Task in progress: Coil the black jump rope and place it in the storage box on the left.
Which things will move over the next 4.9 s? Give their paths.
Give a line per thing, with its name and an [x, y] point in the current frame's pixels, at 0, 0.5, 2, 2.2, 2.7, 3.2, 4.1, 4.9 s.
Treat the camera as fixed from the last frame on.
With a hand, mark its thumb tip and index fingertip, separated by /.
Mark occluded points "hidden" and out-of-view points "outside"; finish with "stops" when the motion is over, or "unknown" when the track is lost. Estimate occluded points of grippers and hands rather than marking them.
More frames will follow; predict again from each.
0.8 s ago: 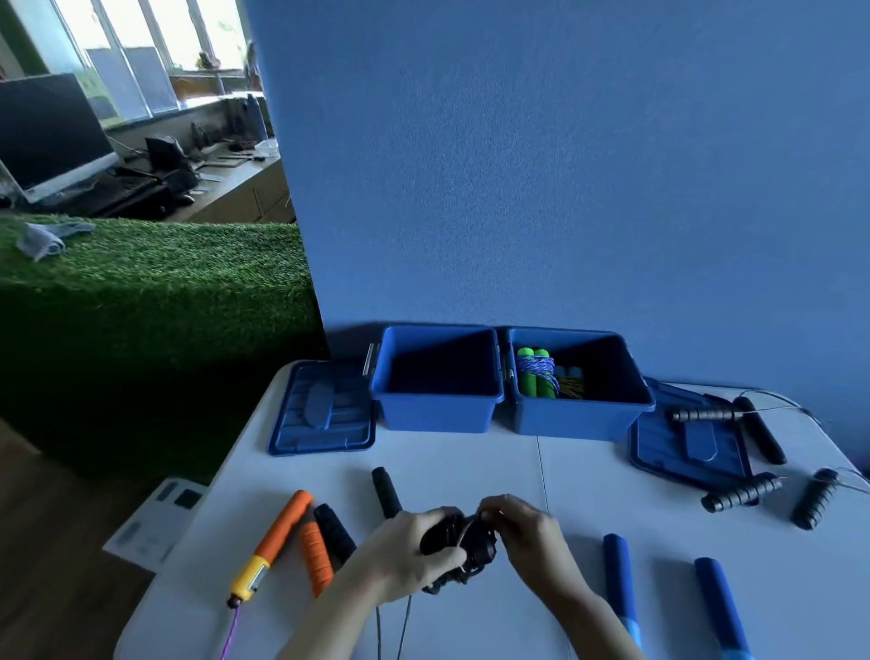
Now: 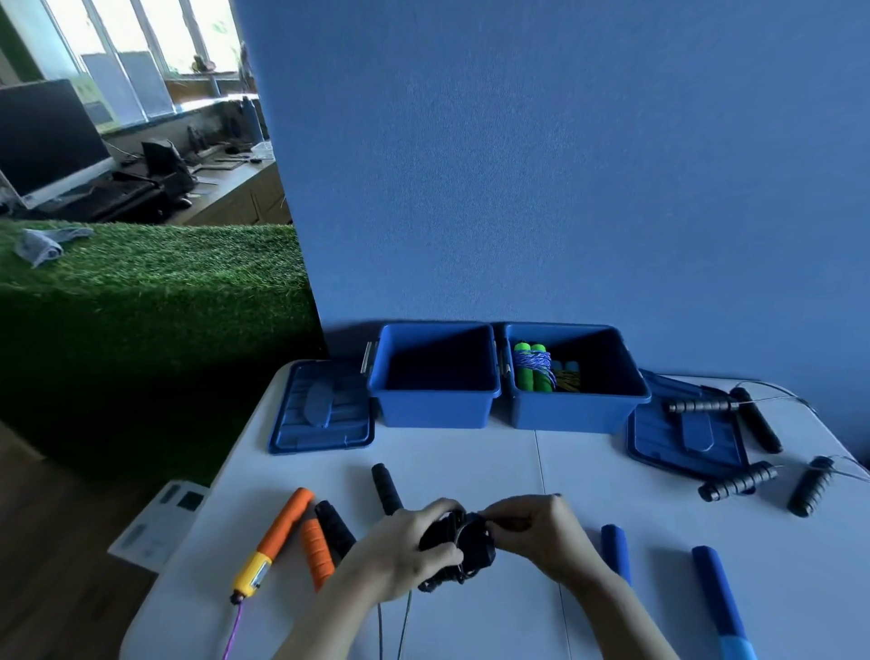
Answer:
black jump rope: hidden hidden [467, 538] [463, 523] [497, 520] [547, 507] [559, 514] [500, 487]

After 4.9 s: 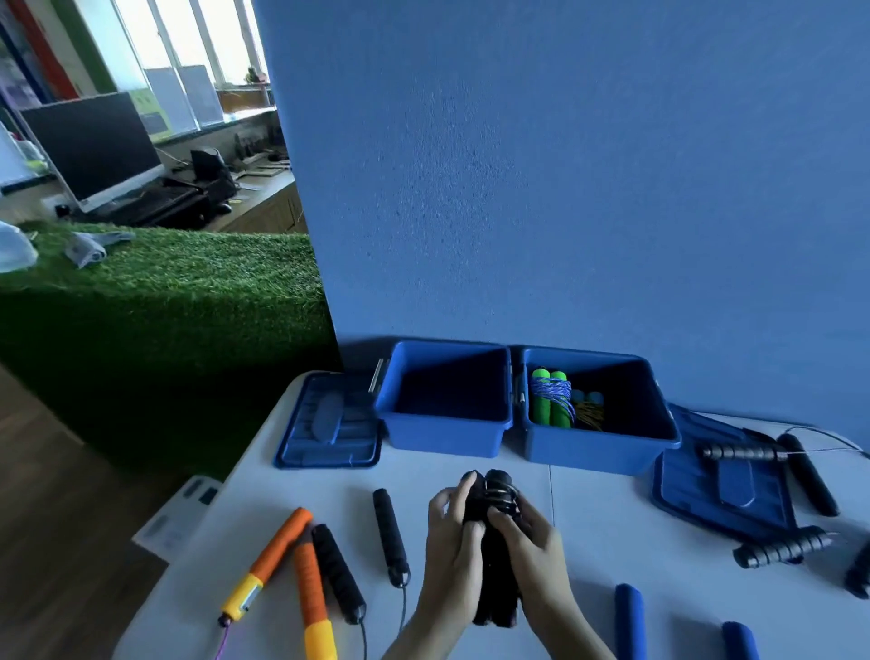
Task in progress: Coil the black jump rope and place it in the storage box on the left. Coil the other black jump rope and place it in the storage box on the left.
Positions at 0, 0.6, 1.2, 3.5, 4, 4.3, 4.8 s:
black jump rope: [493, 542] [429, 370] [413, 396] [415, 389] stops
black jump rope: [366, 558] [366, 558] hidden [454, 575] [479, 588] [477, 547] [498, 392]
left hand: [477, 516]/[477, 474] [385, 387]/[382, 365] [386, 386]/[380, 369] [426, 575]/[445, 528] [459, 607]/[452, 549] [470, 572]/[482, 531] [489, 416]/[504, 392]
right hand: [490, 515]/[484, 489] [439, 362]/[435, 353] [416, 393]/[420, 400] [458, 642]/[465, 558] [517, 600]/[508, 600] [520, 539]/[513, 536] [527, 366]/[525, 361]

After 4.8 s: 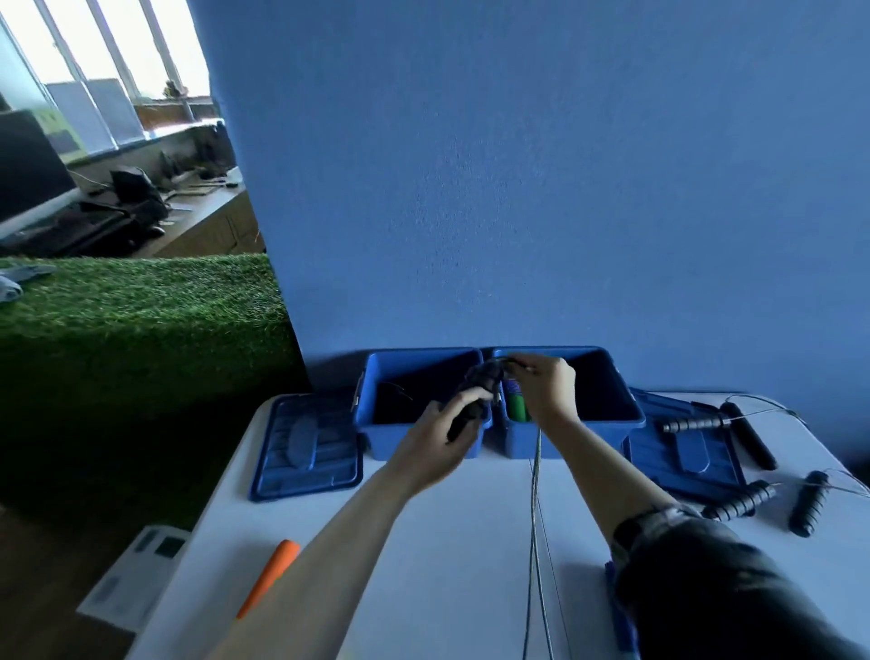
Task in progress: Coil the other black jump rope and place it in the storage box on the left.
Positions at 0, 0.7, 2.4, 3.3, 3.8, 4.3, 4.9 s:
black jump rope: [477, 395] [419, 364] [461, 493] [364, 370] [355, 402] [370, 409] [365, 388]
left hand: [478, 419]/[490, 393] [431, 360]/[425, 344] [447, 508]/[449, 441] [346, 372]/[338, 362] [341, 409]/[334, 394] [353, 417]/[348, 409] [346, 395]/[348, 404]
right hand: [507, 367]/[504, 362] [447, 428]/[442, 455] [486, 427]/[484, 434] [431, 534]/[417, 553] [457, 469]/[450, 484] [428, 485]/[437, 466] [425, 521]/[441, 505]

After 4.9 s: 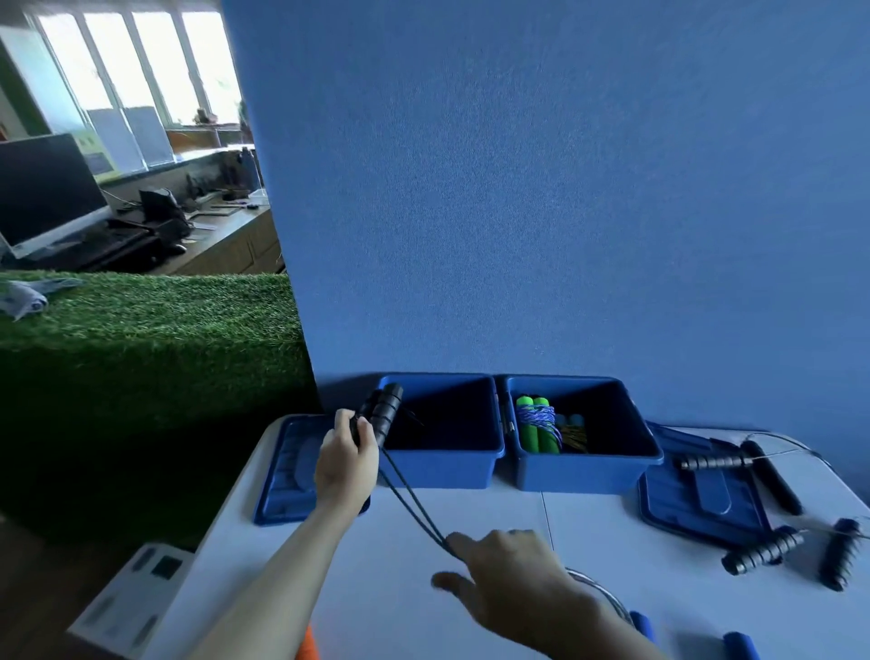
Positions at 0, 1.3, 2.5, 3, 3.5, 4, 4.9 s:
black jump rope: [379, 414] [464, 553] [402, 488] [460, 577] [461, 533] [416, 470] [424, 526]
left hand: [359, 420]/[361, 429] [464, 596]/[451, 522] [403, 497]/[390, 470] unknown
right hand: [438, 557]/[454, 540] [477, 490]/[474, 503] [434, 555]/[445, 570] [484, 499]/[481, 518] [493, 516]/[486, 530] [459, 544]/[450, 569] [446, 583]/[450, 607]

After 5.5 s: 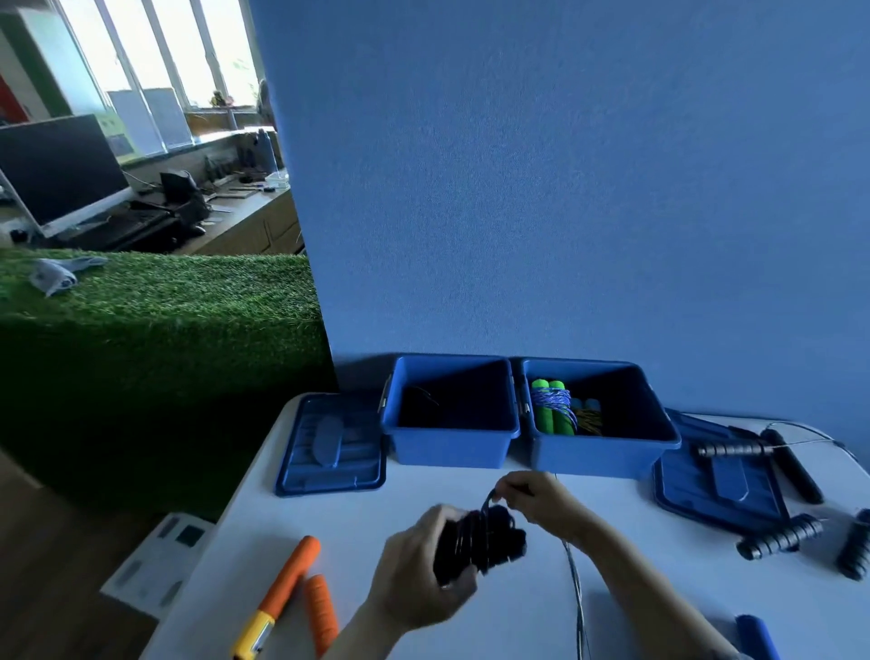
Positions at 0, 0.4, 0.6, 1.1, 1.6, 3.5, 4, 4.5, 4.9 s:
black jump rope: [478, 542] [465, 485] [437, 471] [405, 471] [456, 538] [419, 520] [449, 561] [471, 567] [469, 557]
left hand: [472, 570]/[470, 529] [467, 502]/[453, 455] [438, 482]/[427, 440] [411, 483]/[394, 454] [450, 560]/[456, 511] [427, 527]/[406, 490] unknown
right hand: [498, 491]/[497, 506] [473, 522]/[460, 531] [462, 546]/[449, 553] [451, 567]/[453, 598] [481, 490]/[477, 501] [462, 578]/[456, 588] [463, 509]/[454, 513] [465, 495]/[462, 499] [469, 523]/[478, 536]

